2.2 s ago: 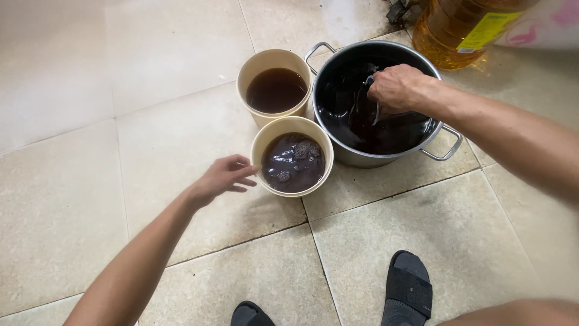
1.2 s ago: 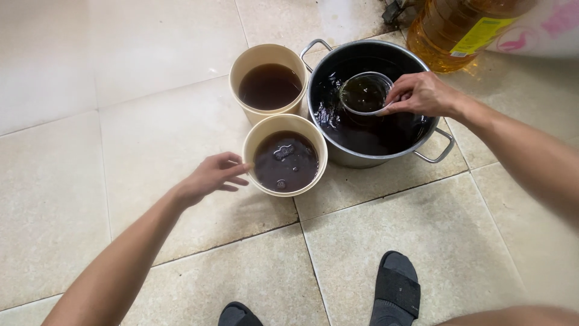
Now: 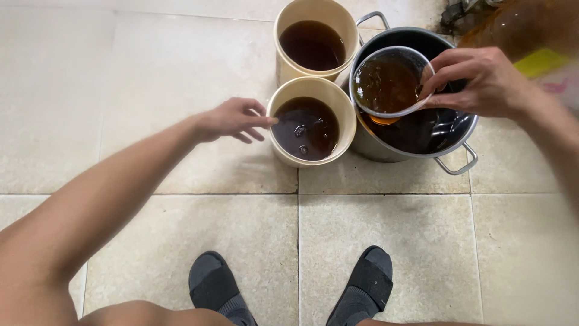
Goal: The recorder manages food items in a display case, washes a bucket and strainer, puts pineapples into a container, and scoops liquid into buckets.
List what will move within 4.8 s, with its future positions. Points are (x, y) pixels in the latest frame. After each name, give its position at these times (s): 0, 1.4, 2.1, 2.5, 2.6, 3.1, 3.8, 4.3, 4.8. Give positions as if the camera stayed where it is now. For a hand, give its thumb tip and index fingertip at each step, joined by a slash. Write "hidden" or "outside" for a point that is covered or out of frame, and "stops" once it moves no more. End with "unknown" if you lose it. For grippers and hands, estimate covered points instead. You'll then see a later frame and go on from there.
clear plastic cup: (391, 86) (386, 101) (381, 95) (425, 83) (432, 82) (409, 93) (397, 88) (424, 98) (444, 112)
right hand: (428, 101)/(429, 91) (370, 98)/(375, 88) (387, 116)/(392, 95) (448, 91)/(452, 78) (447, 93)/(456, 80) (407, 103)/(411, 92) (392, 102)/(399, 87) (435, 105)/(442, 96) (431, 94)/(451, 84)

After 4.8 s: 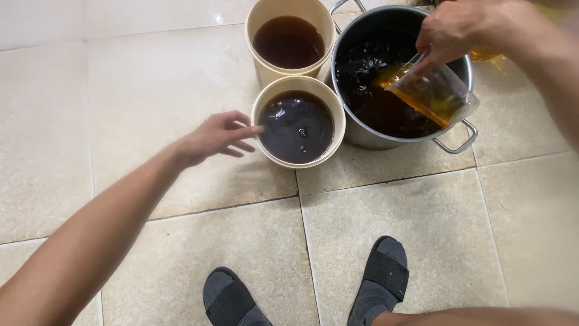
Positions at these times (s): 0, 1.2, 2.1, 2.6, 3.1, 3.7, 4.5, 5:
clear plastic cup: (432, 91) (394, 81) (403, 70) (410, 59) (395, 46) (358, 33) (372, 31) (339, 36)
right hand: (415, 74)/(435, 59) (388, 84)/(392, 64) (424, 87)/(430, 78) (428, 80)/(435, 73) (421, 57)/(426, 50) (367, 32)/(377, 18) (341, 39)/(345, 15) (328, 32)/(324, 13)

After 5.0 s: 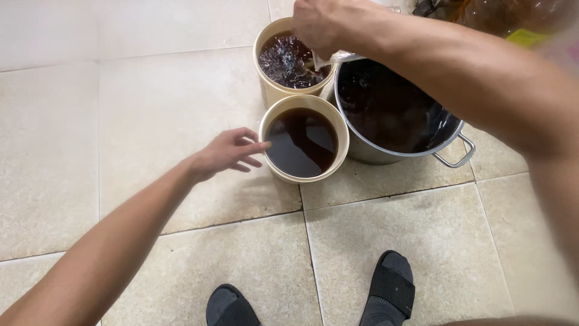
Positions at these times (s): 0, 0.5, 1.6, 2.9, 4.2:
clear plastic cup: (337, 56) (414, 71) (377, 100) (393, 94) (364, 111)
right hand: (326, 53)/(322, 35) (415, 59)/(425, 38) (380, 113)/(377, 96) (419, 111)/(422, 105) (383, 124)/(385, 106)

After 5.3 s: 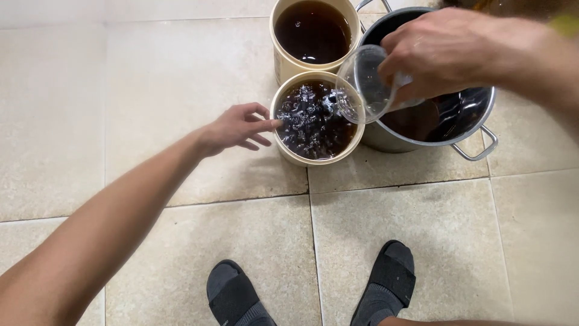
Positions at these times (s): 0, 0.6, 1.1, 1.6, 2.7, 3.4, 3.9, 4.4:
clear plastic cup: (375, 84) (451, 46) (435, 92) (426, 87) (446, 82) (438, 68) hidden hidden
left hand: (278, 122)/(274, 123) (275, 122)/(274, 126) (273, 121)/(271, 128) (273, 120)/(272, 127) (276, 123)/(275, 130) (275, 123)/(273, 130) (277, 119)/(272, 126) (277, 114)/(259, 116)
right hand: (397, 109)/(393, 89) (465, 49)/(471, 43) (419, 86)/(431, 68) (408, 90)/(414, 74) (427, 77)/(433, 66) (414, 62)/(423, 53) unknown

